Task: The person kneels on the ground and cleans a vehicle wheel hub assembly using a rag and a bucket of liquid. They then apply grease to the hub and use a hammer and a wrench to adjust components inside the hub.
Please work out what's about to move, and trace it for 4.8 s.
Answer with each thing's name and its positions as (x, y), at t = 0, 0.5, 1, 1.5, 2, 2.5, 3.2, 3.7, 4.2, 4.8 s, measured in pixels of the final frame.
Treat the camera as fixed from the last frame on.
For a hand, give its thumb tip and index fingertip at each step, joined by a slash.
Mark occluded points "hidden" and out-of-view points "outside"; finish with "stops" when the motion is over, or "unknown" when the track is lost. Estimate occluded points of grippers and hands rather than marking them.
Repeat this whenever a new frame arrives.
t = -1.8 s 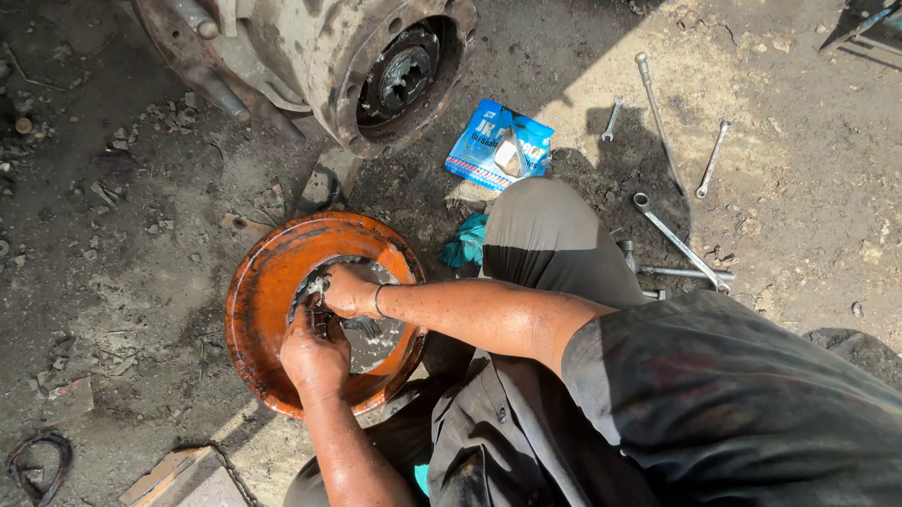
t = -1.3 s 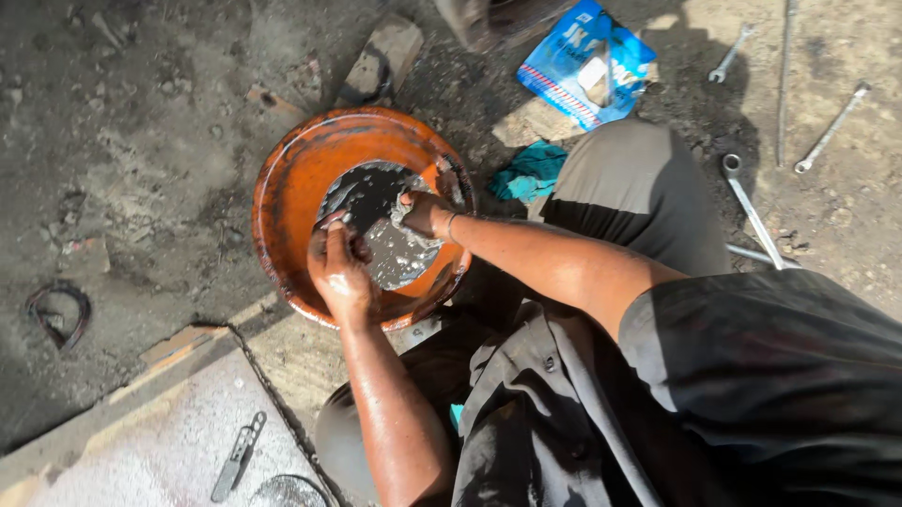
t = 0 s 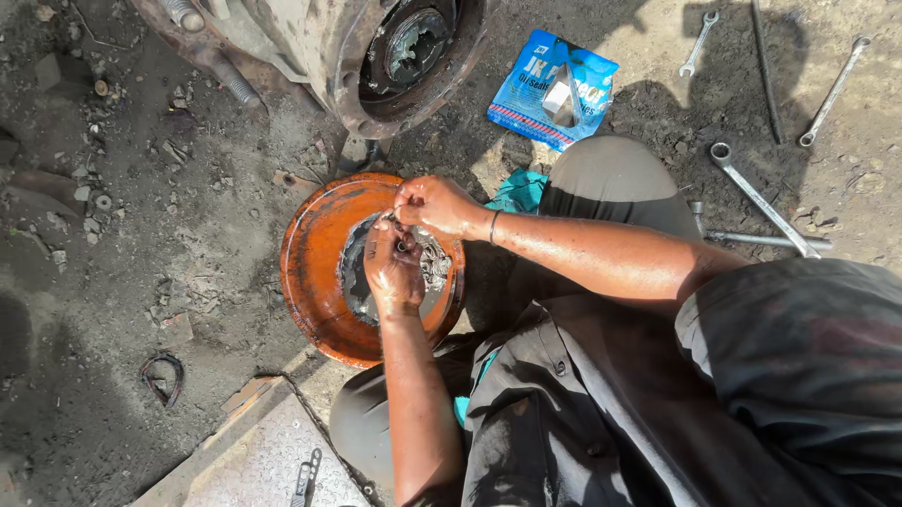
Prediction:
small greasy bolt: (390, 221) (392, 186) (414, 130) (394, 72) (385, 66) (381, 71) (397, 63) (392, 69) (382, 69) (398, 67)
small greasy bolt: hidden (417, 208) (443, 177) hidden hidden hidden hidden hidden hidden hidden
left hand: (384, 220)/(394, 208) (382, 196)/(394, 180) (406, 135)/(403, 123) (408, 68)/(403, 59) (403, 62)/(384, 68) (401, 69)/(373, 72) (412, 63)/(389, 65) (411, 68)/(390, 70) (397, 63)/(404, 78) (423, 68)/(409, 82)
right hand: (402, 218)/(402, 213) (430, 203)/(425, 190) (442, 171)/(439, 169) (429, 190)/(432, 194) (423, 213)/(422, 205) (426, 215)/(431, 208) (436, 211)/(438, 206) (435, 211)/(440, 204) (444, 202)/(449, 197) (449, 189)/(453, 187)

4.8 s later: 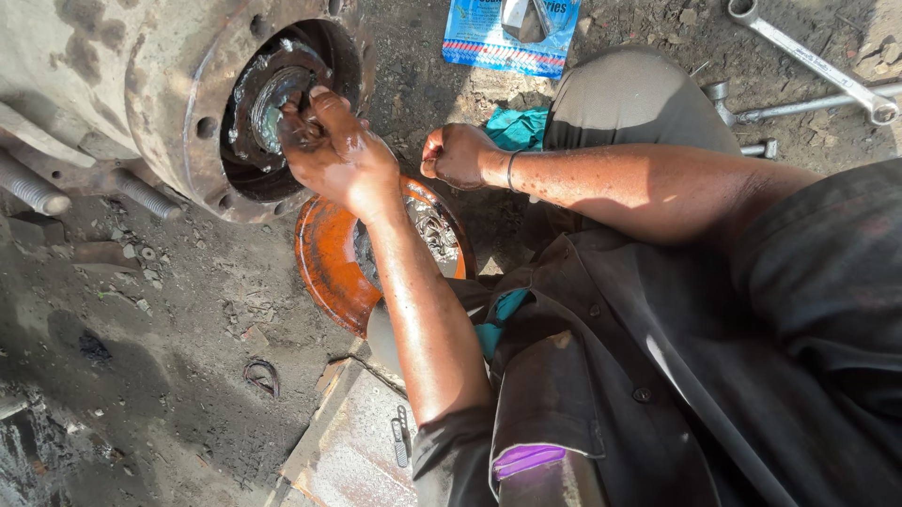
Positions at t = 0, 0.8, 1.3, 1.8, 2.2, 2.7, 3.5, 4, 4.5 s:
long steel punch with a hammer-like head: (755, 149) (755, 149) (755, 149) (755, 149) (755, 149) hidden hidden outside (442, 104)
small greasy bolt: hidden hidden (702, 27) outside hidden hidden hidden hidden hidden
left hand: (324, 95)/(322, 102) (366, 163)/(336, 136) (245, 196)/(226, 187) (337, 142)/(275, 115) (315, 158)/(324, 166) (317, 161)/(277, 146) (374, 132)/(318, 95) (430, 152)/(418, 130) (424, 160)/(412, 147)
right hand: (424, 170)/(429, 163) (409, 114)/(412, 110) outside outside (743, 93)/(757, 109) (663, 155)/(670, 159) (708, 113)/(722, 102) outside (424, 85)/(457, 74)

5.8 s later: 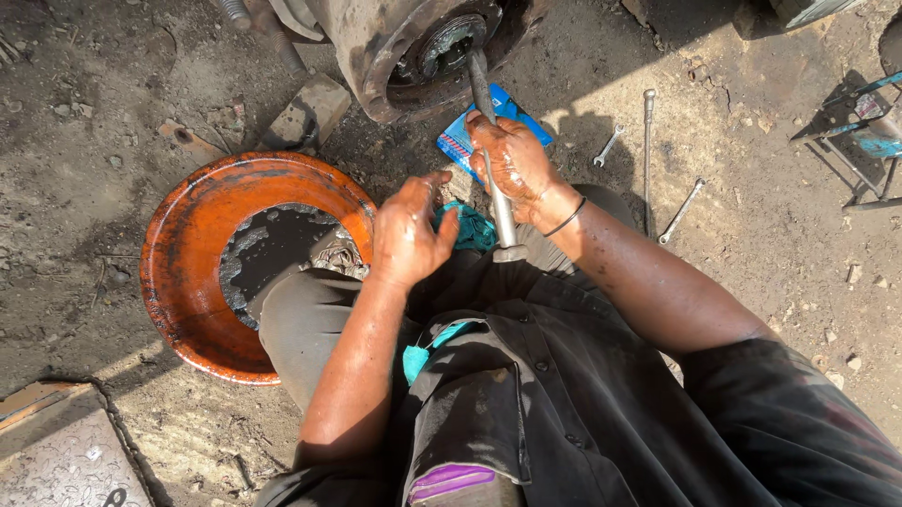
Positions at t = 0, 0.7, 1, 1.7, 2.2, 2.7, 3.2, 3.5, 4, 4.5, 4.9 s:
long steel punch with a hammer-like head: (492, 158) (415, 138) (405, 135) (391, 199) (415, 135) (395, 151) (412, 121) (411, 130) (394, 141) (378, 206) (384, 204)
left hand: (452, 214)/(443, 178) (418, 187)/(384, 160) (406, 198)/(341, 138) (427, 211)/(412, 182) (429, 212)/(416, 192) (428, 215)/(419, 187) (418, 216)/(409, 194) (414, 204)/(405, 184) (416, 216)/(405, 192) (416, 217)/(404, 185) (418, 224)/(405, 191)
right hand: (471, 119)/(477, 143) (431, 186)/(397, 158) (399, 172)/(369, 146) (381, 206)/(366, 186) (393, 178)/(376, 157) (397, 168)/(389, 148) (382, 169)/(381, 143) (387, 178)/(373, 147) (380, 181)/(373, 151) (375, 213)/(368, 186) (386, 215)/(379, 192)

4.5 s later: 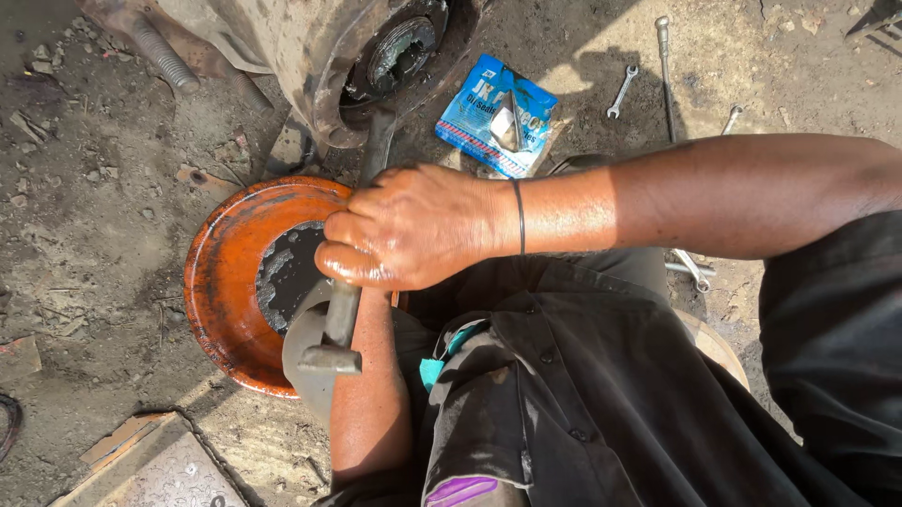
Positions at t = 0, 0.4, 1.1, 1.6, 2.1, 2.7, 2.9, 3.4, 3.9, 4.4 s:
long steel punch with a hammer-like head: (357, 242) (362, 239) (351, 182) (354, 223) (283, 226) (316, 222) (322, 221) stops
left hand: (420, 220)/(402, 190) (426, 225)/(407, 193) (398, 223)/(386, 204) (381, 196)/(381, 183) (292, 194)/(295, 215) (347, 201)/(335, 207) (352, 201)/(340, 208) (358, 201)/(344, 208) stops
right hand: (359, 245)/(347, 220) (371, 245)/(358, 224) (347, 205)/(348, 177) (403, 243)/(403, 222) (427, 113)/(411, 120) (404, 26)/(391, 41) (405, 34)/(395, 42) (406, 27)/(398, 45) (403, 27)/(387, 46) (405, 32)/(391, 46)

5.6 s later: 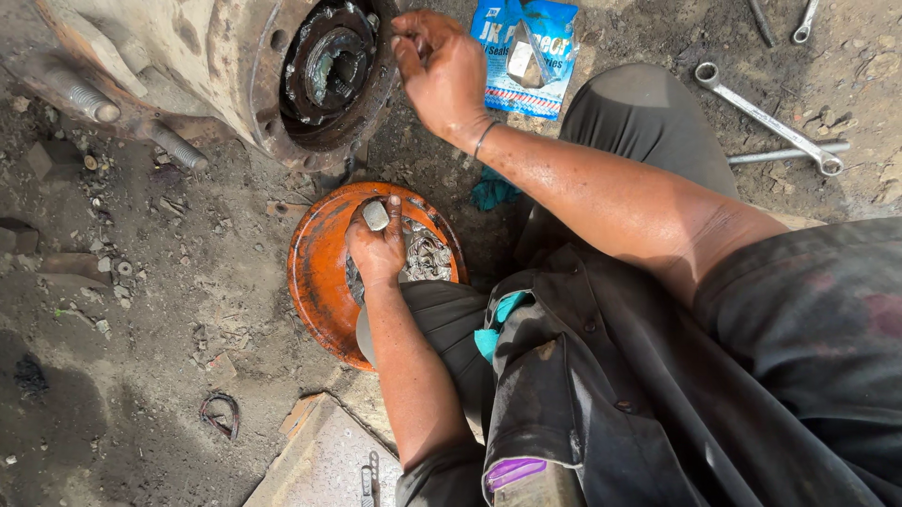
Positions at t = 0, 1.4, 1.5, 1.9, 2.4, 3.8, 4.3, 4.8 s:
long steel punch with a hammer-like head: (376, 220) (396, 212) (405, 194) (458, 116) (464, 108) stops
small greasy bolt: (417, 45) hidden hidden (379, 30) (379, 29) (381, 29) stops
left hand: (396, 196)/(386, 203) (415, 189)/(407, 188) (422, 174)/(412, 163) (426, 80)/(393, 52) (405, 74)/(394, 41) stops
right hand: (399, 43)/(396, 28) (389, 35)/(379, 16) (391, 35)/(379, 13) (397, 35)/(387, 9) (395, 43)/(382, 13) (396, 40)/(382, 12) stops

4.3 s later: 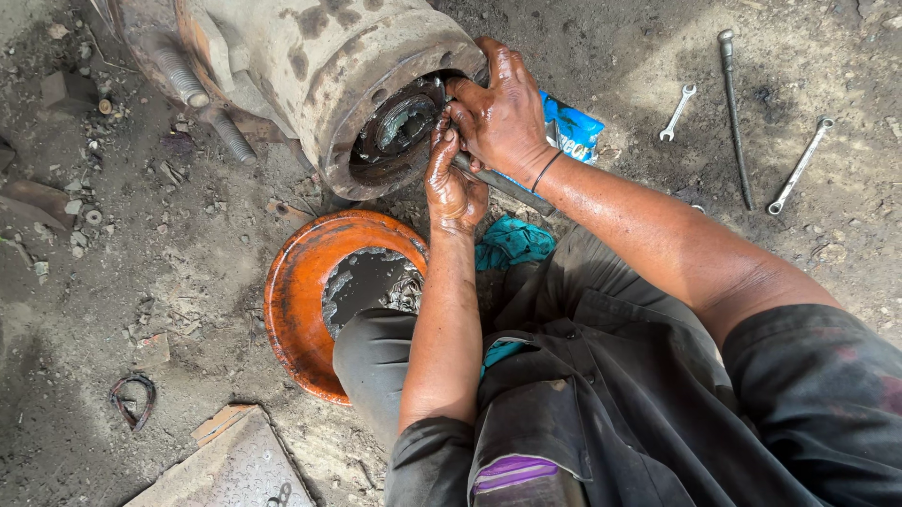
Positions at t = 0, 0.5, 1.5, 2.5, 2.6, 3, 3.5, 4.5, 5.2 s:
long steel punch with a hammer-like head: (493, 179) (496, 180) (493, 180) (491, 181) (491, 180) (491, 182) (488, 183) (490, 183) (508, 165)
left hand: (451, 134)/(452, 107) (451, 134)/(454, 105) (455, 135)/(458, 104) (457, 138)/(458, 105) (457, 137)/(458, 105) (455, 140)/(457, 108) (456, 138)/(454, 105) (460, 140)/(457, 105) (532, 162)/(505, 115)
right hand: (455, 111)/(453, 86) (458, 108)/(456, 83) (457, 108)/(457, 83) (457, 106)/(458, 83) (455, 107)/(457, 84) (456, 110)/(455, 85) (457, 109)/(453, 85) (467, 106)/(459, 85) (516, 186)/(512, 150)

